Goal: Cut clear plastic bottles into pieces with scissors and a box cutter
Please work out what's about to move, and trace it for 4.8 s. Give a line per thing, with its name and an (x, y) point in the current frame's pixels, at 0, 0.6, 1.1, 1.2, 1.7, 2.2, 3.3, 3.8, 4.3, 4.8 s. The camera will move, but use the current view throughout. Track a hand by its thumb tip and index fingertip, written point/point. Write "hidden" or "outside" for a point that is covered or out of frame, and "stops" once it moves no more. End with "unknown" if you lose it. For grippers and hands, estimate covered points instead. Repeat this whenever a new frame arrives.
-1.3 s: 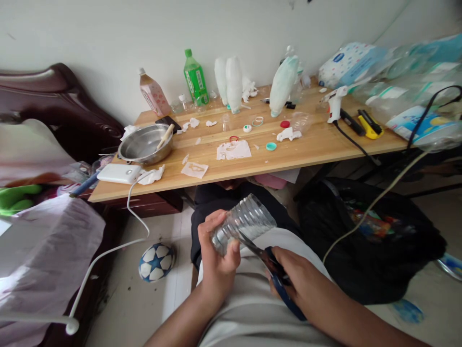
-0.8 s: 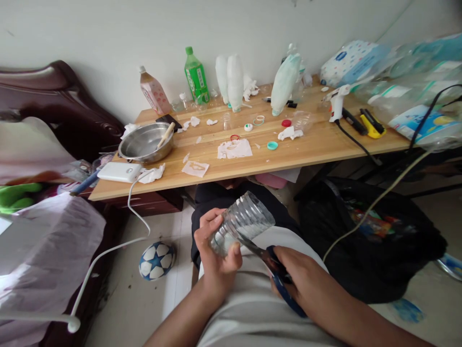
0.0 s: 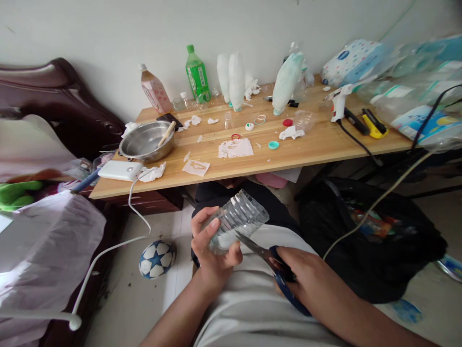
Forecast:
left hand: (240, 242)/(217, 222) (235, 235)/(218, 212) (231, 222)/(224, 207) (233, 224)/(224, 209) (243, 234)/(226, 215) (240, 235)/(222, 216) (243, 240)/(217, 219) (243, 241)/(222, 219) (245, 235)/(222, 221) (242, 229)/(223, 218)
right hand: (283, 276)/(278, 275) (278, 268)/(278, 271) (284, 272)/(277, 267) (284, 276)/(275, 267) (279, 279)/(274, 270) (280, 277)/(277, 271) (279, 275)/(279, 275) (274, 270)/(275, 270) (276, 279)/(273, 273) (274, 274)/(272, 270)

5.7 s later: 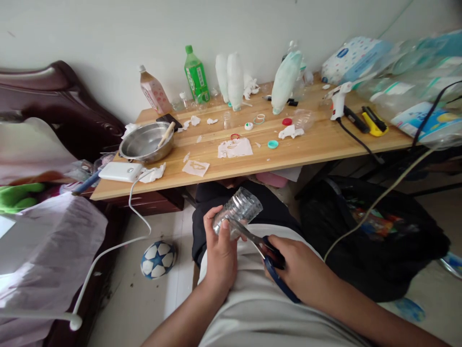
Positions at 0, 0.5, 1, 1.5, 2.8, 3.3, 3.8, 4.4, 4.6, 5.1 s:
blue-handled scissors: (266, 252) (266, 252) (267, 252) (267, 255) (255, 243) (232, 184) (222, 167) (223, 168) (228, 179) (244, 207)
clear ribbed bottle section: (240, 210) (241, 211) (240, 210) (246, 215) (235, 194) (218, 150) (208, 136) (204, 139) (209, 140) (221, 161)
left hand: (224, 218)/(219, 211) (224, 220)/(219, 212) (226, 224)/(219, 213) (237, 234)/(224, 218) (229, 219)/(217, 211) (211, 164)/(203, 153) (201, 151)/(199, 139) (191, 147)/(197, 134) (197, 152)/(189, 131) (212, 175)/(199, 158)
right hand: (269, 263)/(271, 262) (269, 264)/(275, 267) (271, 265)/(272, 263) (271, 271)/(271, 265) (252, 251)/(254, 253) (224, 191)/(232, 196) (215, 172)/(218, 176) (214, 172)/(220, 179) (219, 188)/(229, 191) (237, 213)/(245, 214)

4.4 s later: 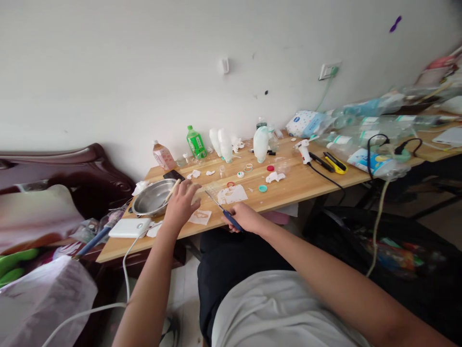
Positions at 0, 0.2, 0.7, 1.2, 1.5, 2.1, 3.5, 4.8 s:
blue-handled scissors: (227, 214) (232, 225) (250, 251) (246, 243) (227, 215) (224, 210) (218, 208) (299, 228)
clear ribbed bottle section: (209, 192) (213, 192) (224, 211) (226, 207) (212, 190) (208, 185) (199, 184) (255, 254)
left hand: (199, 199)/(202, 189) (204, 203)/(197, 187) (218, 223)/(207, 210) (224, 227)/(216, 213) (211, 205)/(202, 193) (204, 196)/(197, 185) (198, 197)/(199, 192) (242, 256)/(244, 254)
right hand: (219, 219)/(225, 225) (225, 235)/(234, 237) (244, 258)/(251, 259) (237, 251)/(248, 252) (219, 221)/(230, 227) (213, 221)/(228, 220) (214, 213)/(217, 214) (282, 252)/(280, 228)

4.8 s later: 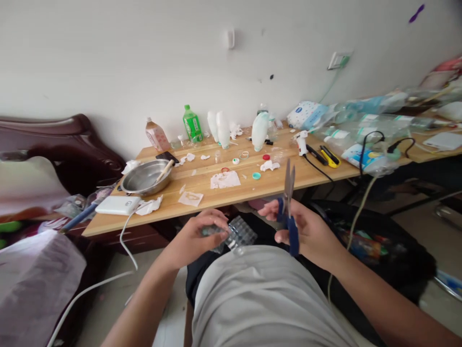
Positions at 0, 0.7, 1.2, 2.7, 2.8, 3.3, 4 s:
blue-handled scissors: (287, 212) (264, 249) (280, 252) (298, 249) (294, 249) (270, 257) (264, 267)
clear ribbed bottle section: (242, 234) (262, 276) (268, 279) (238, 232) (237, 231) (233, 232) (223, 238)
clear bottle end piece: (214, 234) (240, 258) (193, 195) (208, 147) stops
left hand: (229, 235)/(231, 234) (242, 255)/(248, 252) (203, 187)/(203, 186) (231, 224)/(232, 222) (231, 225)/(230, 222) (231, 226)/(226, 221) (238, 244)/(211, 229)
right hand: (268, 233)/(269, 211) (258, 266)/(257, 258) (267, 268)/(267, 259) (278, 255)/(277, 235) (277, 255)/(276, 236) (272, 268)/(271, 261) (271, 281)/(268, 275)

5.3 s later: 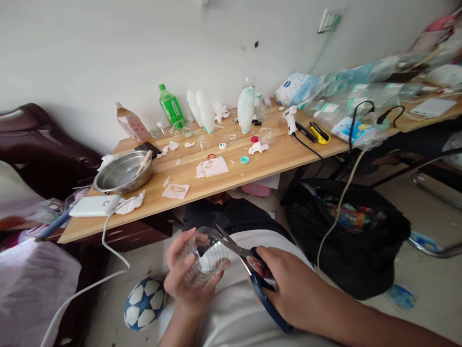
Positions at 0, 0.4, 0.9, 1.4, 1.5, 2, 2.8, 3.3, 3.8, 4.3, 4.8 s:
blue-handled scissors: (253, 267) (255, 268) (257, 267) (256, 269) (255, 269) (258, 269) (258, 266) (258, 265) (259, 263) (260, 260) (263, 258)
clear ribbed bottle section: (207, 254) (203, 254) (207, 255) (201, 253) (201, 253) (210, 258) (218, 259) (217, 257) (215, 255) (210, 254) (205, 252)
left hand: (225, 258)/(189, 256) (226, 257)/(186, 253) (233, 265)/(196, 254) (223, 258)/(180, 260) (223, 256)/(180, 261) (231, 263)/(192, 270) (236, 263)/(206, 267) (236, 265)/(202, 262) (235, 263)/(201, 252) (229, 262)/(198, 246) (219, 263)/(192, 242)
right hand: (262, 281)/(262, 278) (267, 288)/(264, 283) (266, 286)/(264, 283) (267, 291)/(261, 284) (267, 290)/(261, 282) (267, 288)/(263, 284) (266, 277)/(264, 279) (267, 277)/(266, 277) (266, 275)/(266, 275) (267, 266)/(268, 270) (269, 264)/(271, 268)

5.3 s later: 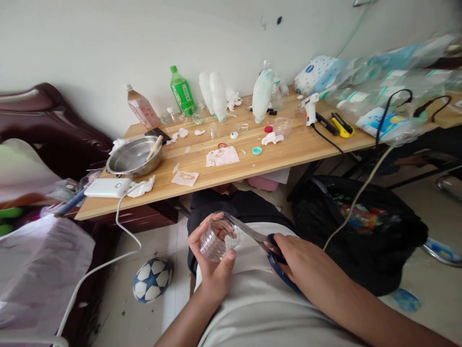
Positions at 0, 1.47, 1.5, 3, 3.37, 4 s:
blue-handled scissors: (269, 248) (271, 246) (271, 246) (281, 233) (278, 253) (276, 256)
clear ribbed bottle section: (219, 238) (222, 237) (222, 236) (235, 235) (227, 237) (232, 242)
left hand: (232, 252)/(207, 227) (230, 252)/(212, 224) (229, 252)/(212, 223) (222, 243)/(230, 220) (237, 253)/(220, 222) (253, 259)/(224, 231)
right hand: (279, 260)/(274, 256) (277, 253)/(279, 256) (277, 253)/(279, 256) (283, 243)/(282, 242) (282, 262)/(283, 262) (281, 267)/(281, 266)

